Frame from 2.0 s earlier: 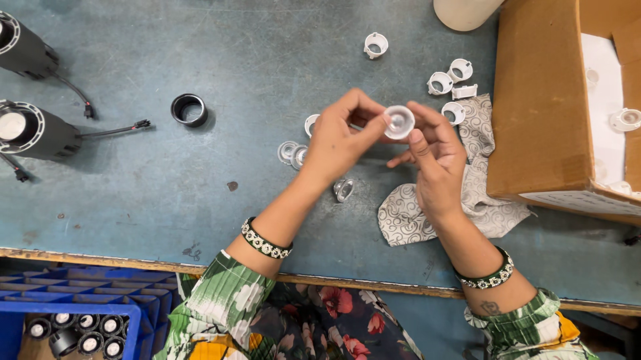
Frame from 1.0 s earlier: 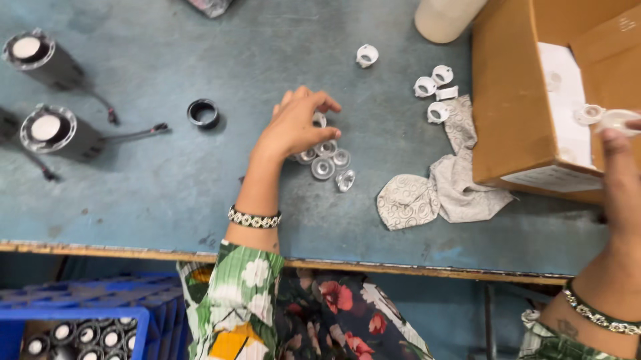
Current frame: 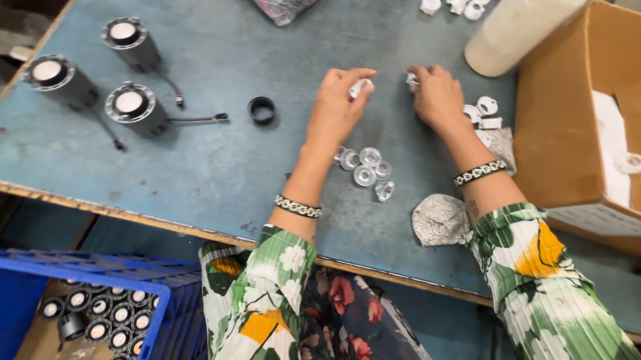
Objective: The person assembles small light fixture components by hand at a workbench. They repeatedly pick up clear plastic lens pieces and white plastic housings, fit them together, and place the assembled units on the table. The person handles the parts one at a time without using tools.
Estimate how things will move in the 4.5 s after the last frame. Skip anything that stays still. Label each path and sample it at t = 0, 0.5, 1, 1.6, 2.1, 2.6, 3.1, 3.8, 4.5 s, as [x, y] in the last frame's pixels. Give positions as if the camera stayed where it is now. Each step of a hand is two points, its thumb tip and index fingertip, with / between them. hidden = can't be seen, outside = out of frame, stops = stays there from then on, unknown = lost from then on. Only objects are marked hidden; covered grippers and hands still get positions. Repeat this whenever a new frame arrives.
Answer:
white plastic housing: [413, 80] [433, 139] [446, 155] [439, 154] [431, 156] [440, 153] [438, 152] [449, 149] [448, 150]
white plastic housing: [360, 88] [428, 111] [432, 144] [400, 141] stops
clear plastic lens: [371, 157] [371, 157] [371, 157] [371, 157] [423, 138] [435, 146] [434, 151] [449, 150] [447, 153]
left hand: [371, 88]/[371, 70] [420, 124]/[430, 92] [431, 153]/[440, 126] [370, 161]/[372, 128] [419, 154]/[435, 128] [427, 162]/[447, 134] [431, 163]/[447, 136] [449, 151]/[446, 140] [444, 148]/[440, 142]
right hand: [411, 87]/[411, 63] [432, 153]/[438, 122] [446, 170]/[457, 145] [439, 166]/[443, 141] [435, 168]/[437, 146] [441, 167]/[449, 146] [441, 165]/[446, 144] [455, 152]/[458, 145] [454, 150]/[455, 145]

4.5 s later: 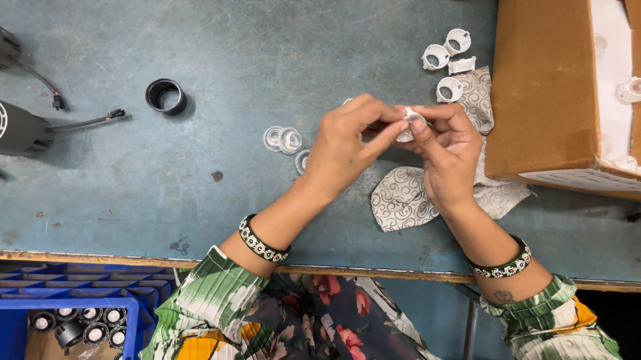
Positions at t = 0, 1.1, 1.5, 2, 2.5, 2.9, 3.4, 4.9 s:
white plastic housing: [358, 107] [358, 107] [358, 107] [358, 107] [355, 113] [382, 100] [380, 102] [385, 106]
clear plastic lens: [340, 143] [340, 143] [340, 143] [347, 95] [366, 92] [375, 91] [369, 92] [379, 108]
left hand: [402, 124]/[397, 115] [352, 132]/[349, 124] [346, 119]/[344, 114] [337, 91]/[351, 73] [359, 92]/[355, 82] [365, 103]/[363, 89] [369, 111]/[376, 75] [386, 125]/[389, 87]
right hand: [417, 122]/[418, 113] outside [446, 83]/[453, 57] [365, 128]/[369, 94] [365, 136]/[367, 113] [385, 120]/[400, 88] [383, 122]/[392, 87] [392, 115]/[390, 92]

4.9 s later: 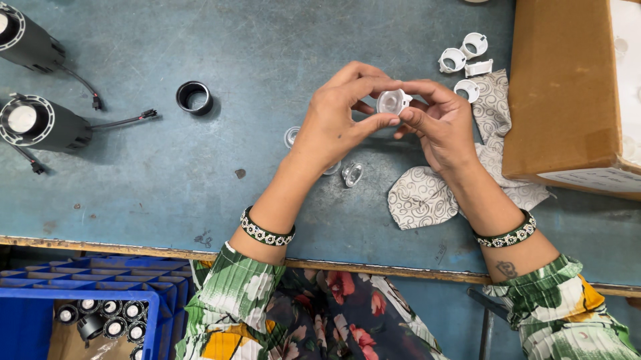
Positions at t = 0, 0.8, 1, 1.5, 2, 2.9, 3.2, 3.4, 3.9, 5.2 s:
clear plastic lens: [390, 103] [405, 101] [404, 101] [401, 105] [401, 108] [399, 111] [403, 112] [403, 111] [397, 96] [405, 109]
left hand: [397, 119]/[399, 82] [401, 106]/[397, 82] [395, 103]/[393, 88] [397, 108]/[391, 99] [396, 111]/[384, 104] [398, 113]/[389, 99] [399, 109]/[390, 100] [396, 107]/[388, 101] [383, 89]/[380, 89] [407, 124]/[395, 94]
right hand: [403, 110]/[401, 88] [412, 100]/[413, 83] [412, 101]/[414, 86] [408, 104]/[409, 94] [407, 106]/[408, 96] [411, 102]/[404, 93] [413, 100]/[405, 91] [412, 99]/[405, 88] [391, 117]/[400, 99] [422, 111]/[426, 103]

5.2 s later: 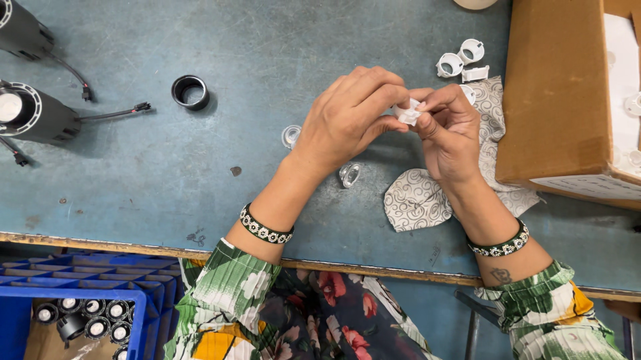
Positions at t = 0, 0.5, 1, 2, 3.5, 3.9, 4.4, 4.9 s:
white plastic housing: [408, 112] outside hidden hidden hidden hidden hidden hidden
white plastic housing: [466, 94] [466, 94] [466, 94] [434, 113] [437, 124] [436, 123] [429, 123] [447, 118]
clear plastic lens: [407, 114] outside hidden hidden hidden hidden hidden hidden
clear plastic lens: [349, 174] [349, 174] [349, 174] [432, 97] [432, 121] [432, 122] [430, 123] [451, 120]
left hand: [411, 128]/[400, 98] [385, 115]/[366, 93] [371, 166]/[371, 129] [438, 116]/[442, 80] [436, 134]/[438, 104] [437, 136]/[439, 104] [444, 134]/[433, 110] [443, 124]/[443, 102]
right hand: [424, 116]/[428, 109] [602, 136]/[631, 134] [553, 158]/[571, 157] [431, 133]/[452, 96] [429, 139]/[455, 117] [427, 139]/[454, 117] [429, 139]/[450, 112] [453, 126]/[465, 109]

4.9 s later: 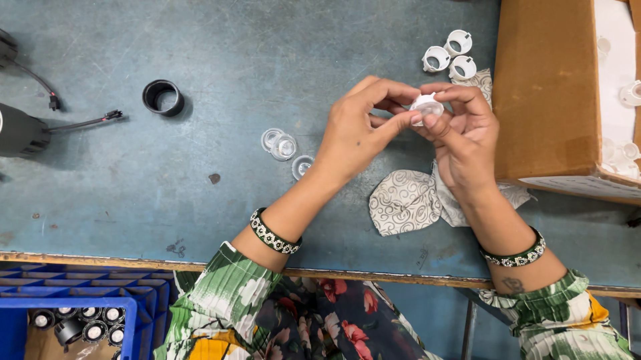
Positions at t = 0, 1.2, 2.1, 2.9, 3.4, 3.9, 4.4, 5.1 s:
clear plastic lens: [427, 111] [418, 110] [414, 108] [414, 109] [426, 115] [421, 115] [420, 116] [417, 104]
left hand: [417, 115]/[416, 92] [410, 109]/[410, 89] [415, 127]/[421, 84] [419, 128]/[422, 85] [429, 130]/[426, 100] [420, 124]/[414, 107] [417, 125]/[410, 114] [407, 114]/[405, 92]
right hand: [429, 117]/[441, 99] [436, 101]/[423, 89] [433, 112]/[428, 91] [431, 112]/[429, 92] [438, 108]/[433, 96] [434, 112]/[433, 103] [432, 111]/[431, 105] [432, 115]/[439, 104]

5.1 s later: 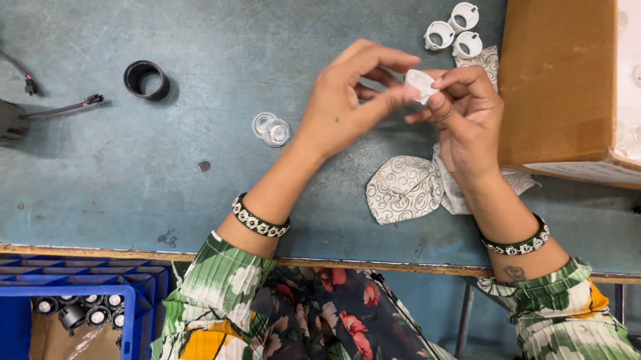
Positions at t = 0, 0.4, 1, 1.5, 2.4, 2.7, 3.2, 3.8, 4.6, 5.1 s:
white plastic housing: [421, 85] [418, 97] outside hidden hidden hidden hidden hidden hidden hidden
white plastic housing: [467, 45] [467, 45] [467, 45] [467, 45] [444, 41] [401, 55] [407, 61] [409, 72] [407, 71] [386, 68]
clear plastic lens: [419, 85] [416, 98] outside hidden hidden hidden hidden hidden hidden hidden
clear plastic lens: [299, 153] [299, 153] [299, 153] [299, 153] [344, 27] [366, 44] [384, 64] [397, 73] [401, 73] [380, 71]
left hand: [408, 96]/[406, 72] [413, 112]/[414, 83] [415, 75]/[415, 48] [320, 145]/[318, 97] [351, 57]/[345, 5] [353, 53]/[361, 23] [373, 78]/[383, 43] [390, 96]/[400, 50] [401, 94]/[401, 52] [387, 88]/[386, 46]
right hand: [434, 97]/[442, 85] [436, 100]/[439, 91] outside [593, 94]/[583, 82] [451, 51]/[450, 24] [419, 67]/[416, 42] [434, 61]/[412, 53] [428, 70]/[419, 48] [432, 51]/[420, 53] [407, 71]/[408, 53]

